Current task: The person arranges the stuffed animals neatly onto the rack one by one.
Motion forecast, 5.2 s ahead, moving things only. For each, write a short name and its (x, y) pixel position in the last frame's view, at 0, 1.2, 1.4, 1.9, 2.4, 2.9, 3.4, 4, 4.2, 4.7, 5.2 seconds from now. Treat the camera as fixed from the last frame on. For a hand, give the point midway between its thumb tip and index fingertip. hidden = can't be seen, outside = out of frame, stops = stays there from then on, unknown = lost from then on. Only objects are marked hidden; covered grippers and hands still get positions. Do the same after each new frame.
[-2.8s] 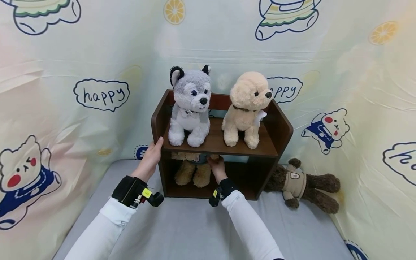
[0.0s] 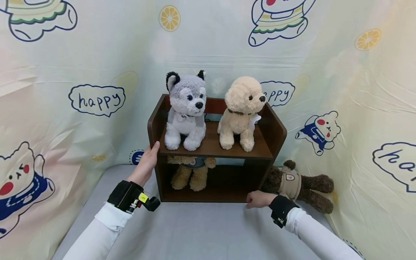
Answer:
right hand: (241, 207) (256, 198) (258, 195) (260, 186) (261, 182) (267, 180) (271, 178) (278, 177) (279, 177) (280, 181) (281, 182)

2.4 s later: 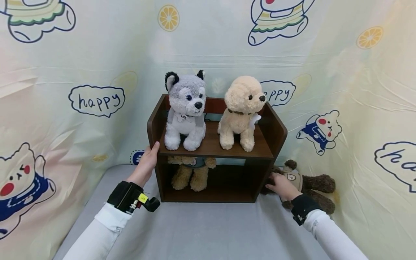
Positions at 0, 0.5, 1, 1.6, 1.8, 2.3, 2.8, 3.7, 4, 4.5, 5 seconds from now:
dark brown teddy bear in beige shirt: (296, 185) (296, 185) (296, 185) (296, 185) (296, 185) (296, 185) (296, 186) (296, 191) (297, 193) stops
right hand: (261, 182) (267, 180) (271, 178) (279, 177) (280, 177) (280, 181) (282, 182) (279, 186) (278, 189) stops

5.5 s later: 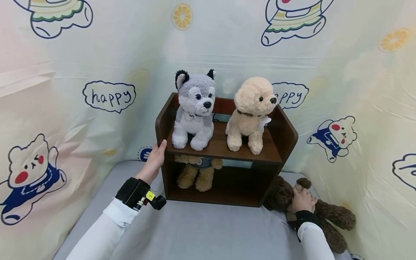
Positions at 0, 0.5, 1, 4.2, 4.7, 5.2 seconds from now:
right hand: (289, 196) (289, 202) (291, 204) unknown

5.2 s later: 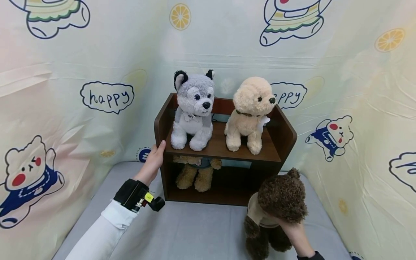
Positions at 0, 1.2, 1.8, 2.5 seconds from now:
dark brown teddy bear in beige shirt: hidden (259, 195) (253, 188) (249, 181)

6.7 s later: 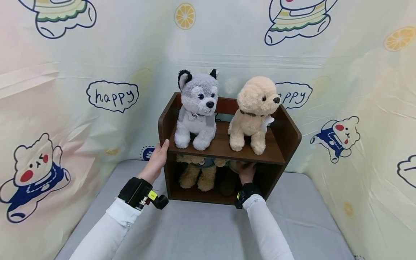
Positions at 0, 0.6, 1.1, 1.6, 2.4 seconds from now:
right hand: (242, 159) (239, 160) (240, 159) (241, 165) (240, 183)

